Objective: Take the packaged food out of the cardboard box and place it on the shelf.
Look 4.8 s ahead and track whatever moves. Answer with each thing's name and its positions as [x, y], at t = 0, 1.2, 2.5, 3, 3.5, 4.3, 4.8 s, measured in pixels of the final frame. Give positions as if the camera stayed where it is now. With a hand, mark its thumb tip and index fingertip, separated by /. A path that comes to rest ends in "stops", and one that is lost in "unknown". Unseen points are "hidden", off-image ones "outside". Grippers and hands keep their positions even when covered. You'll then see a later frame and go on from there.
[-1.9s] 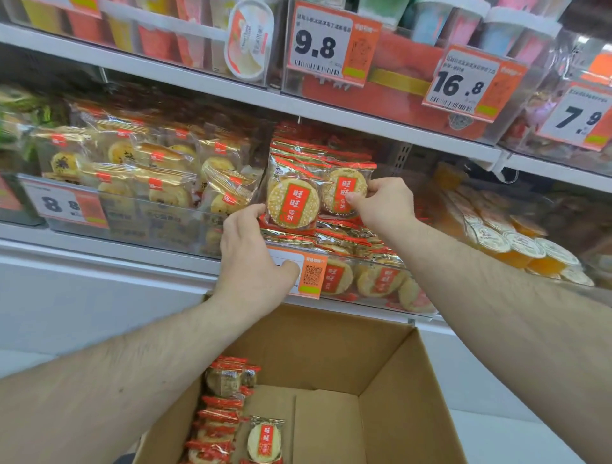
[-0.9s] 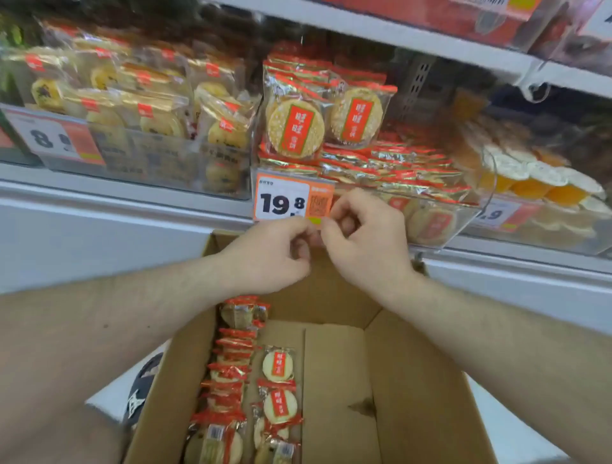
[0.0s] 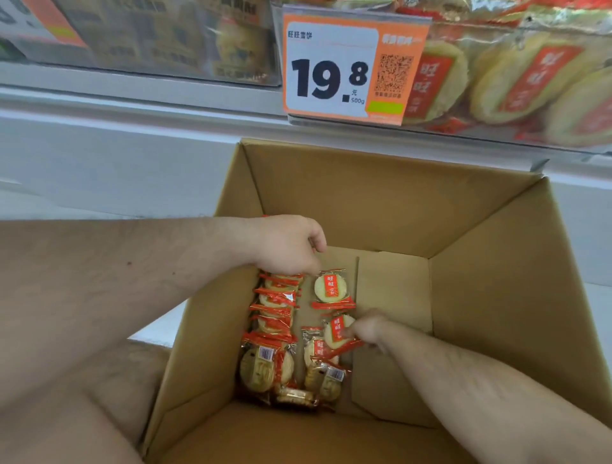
red-trimmed rice cracker packet: [339, 332] [303, 239] hidden hidden hidden hidden hidden
red-trimmed rice cracker packet: [331, 288] [326, 289] [510, 147] outside outside outside outside
left hand: [319, 269]/[327, 253] [280, 244]/[311, 205] [394, 218]/[513, 21] [504, 81]/outside [361, 62]/outside [361, 64]/outside [389, 127]/[423, 72]
right hand: [340, 335]/[350, 329] [320, 296]/[343, 284] [488, 160]/[514, 133] [573, 56]/[555, 27] outside outside outside

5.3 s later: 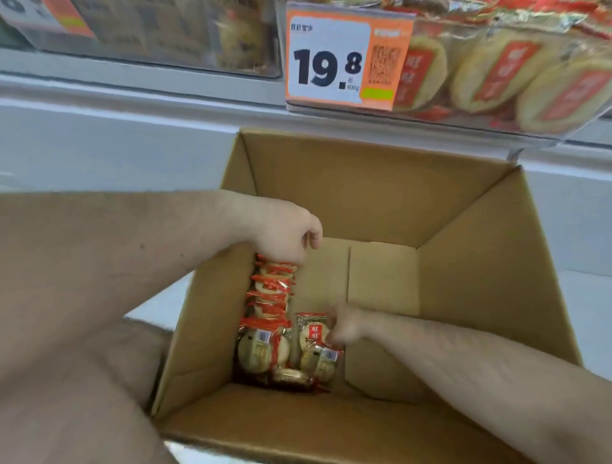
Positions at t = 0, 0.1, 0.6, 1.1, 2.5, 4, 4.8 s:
red-trimmed rice cracker packet: [321, 364] [321, 364] [327, 274] [293, 234] hidden hidden hidden
red-trimmed rice cracker packet: [314, 334] [314, 334] [314, 334] [314, 334] [513, 161] outside outside
left hand: [307, 256]/[319, 246] [308, 258]/[318, 250] [313, 230]/[302, 227] [292, 235]/[312, 205] [485, 181]/[501, 74] outside outside
right hand: [327, 339]/[335, 337] [327, 354]/[334, 346] [345, 288]/[342, 280] [332, 312]/[328, 292] [513, 107]/[529, 115] outside outside

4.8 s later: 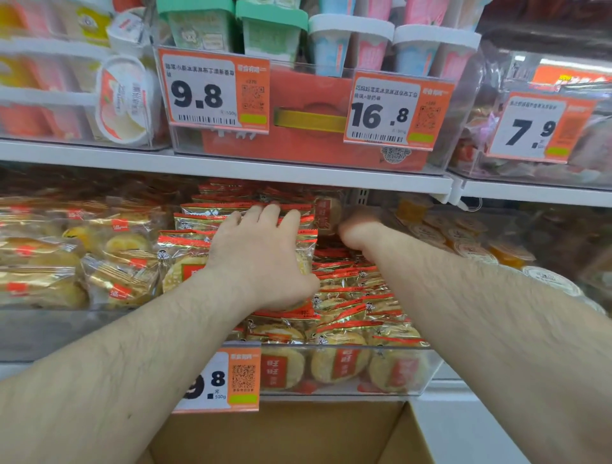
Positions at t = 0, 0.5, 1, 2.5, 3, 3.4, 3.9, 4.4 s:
red-trimmed rice cracker packet: hidden hidden hidden hidden outside [283, 463] [283, 455] [331, 418]
left hand: [321, 266]/[299, 200] [310, 346]/[305, 299] outside outside/[180, 463] outside/[196, 461] outside/[268, 448] outside/[274, 396] [317, 429]/[282, 313]
right hand: [349, 223]/[344, 226] [337, 281]/[332, 295] outside outside outside outside outside/[345, 406] [322, 446]/[328, 412]

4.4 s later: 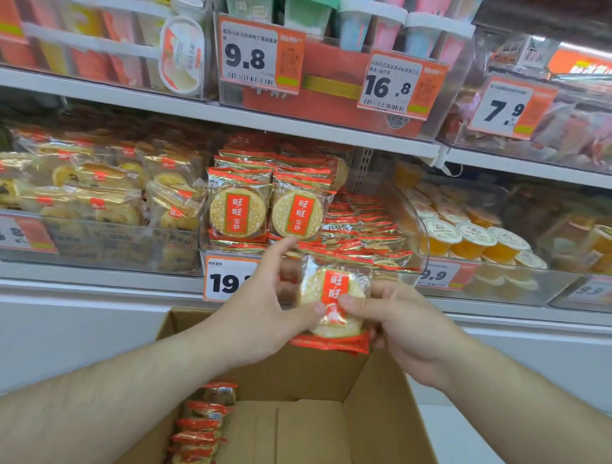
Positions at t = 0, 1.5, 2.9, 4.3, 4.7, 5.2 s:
red-trimmed rice cracker packet: [334, 298] [337, 177] hidden hidden hidden [339, 181]
red-trimmed rice cracker packet: [220, 393] [220, 393] [225, 393] [205, 383] [228, 382] hidden
red-trimmed rice cracker packet: [207, 410] [207, 410] [207, 410] [239, 400] [299, 377] [301, 346]
left hand: [325, 302]/[303, 230] [288, 268]/[302, 260] [221, 367]/[221, 359] [198, 414]/[228, 362] [212, 402]/[253, 348] [261, 384]/[302, 309]
right hand: [328, 310]/[329, 304] [344, 188]/[343, 192] [224, 409]/[220, 404] [252, 404]/[248, 401] [325, 398]/[323, 399] [328, 379]/[324, 378]

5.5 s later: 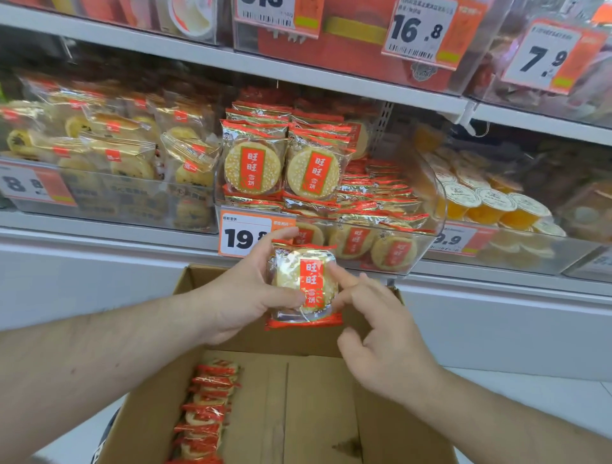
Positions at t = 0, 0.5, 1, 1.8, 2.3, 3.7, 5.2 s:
red-trimmed rice cracker packet: [306, 284] [342, 284] [396, 163] [356, 144] [357, 145] hidden [359, 147]
red-trimmed rice cracker packet: [217, 370] [217, 370] [217, 370] [217, 370] [217, 370] [222, 361] [246, 324]
red-trimmed rice cracker packet: hidden hidden hidden hidden hidden [212, 382] [299, 329]
left hand: [309, 305]/[307, 232] [335, 299]/[349, 201] [299, 257]/[313, 225] [286, 256]/[312, 228] [288, 255]/[315, 221] [225, 335]/[223, 326] [225, 343]/[263, 301]
right hand: [344, 326]/[331, 312] [336, 294]/[337, 276] [390, 165]/[400, 171] [352, 146]/[360, 149] [353, 158]/[365, 153] [239, 364]/[235, 365] [325, 350]/[320, 349]

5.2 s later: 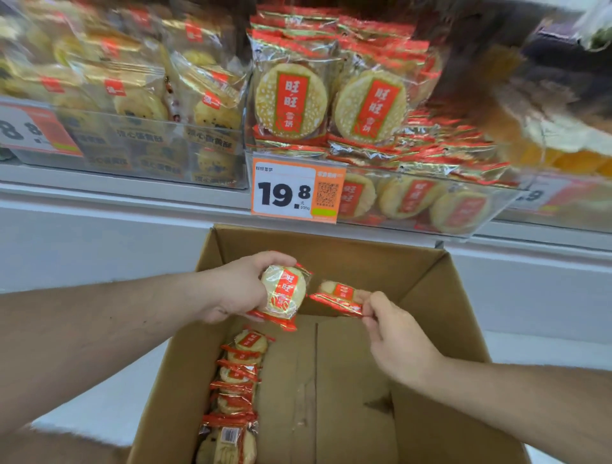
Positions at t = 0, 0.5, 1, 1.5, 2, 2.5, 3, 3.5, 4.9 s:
red-trimmed rice cracker packet: [283, 291] [347, 309] hidden hidden hidden hidden hidden hidden hidden
red-trimmed rice cracker packet: [341, 297] [380, 260] [384, 238] [407, 223] [475, 73] [426, 80] [427, 78] [438, 74] hidden
red-trimmed rice cracker packet: [250, 342] [250, 342] [250, 342] [250, 342] [250, 342] [250, 342] [250, 342] [250, 342] [254, 298]
left hand: [260, 310]/[299, 266] [338, 302]/[362, 232] [381, 265]/[383, 201] [400, 250]/[398, 138] [341, 208]/[355, 172] [335, 215]/[358, 179] [334, 212]/[359, 180] [331, 247]/[353, 246] [257, 284]/[247, 271]
right hand: [368, 318]/[365, 318] [416, 319]/[419, 328] [424, 294]/[420, 291] [397, 248]/[398, 231] [460, 94]/[476, 75] [418, 92]/[423, 87] [419, 104]/[424, 108] [439, 130]/[438, 124] [273, 318]/[274, 321]

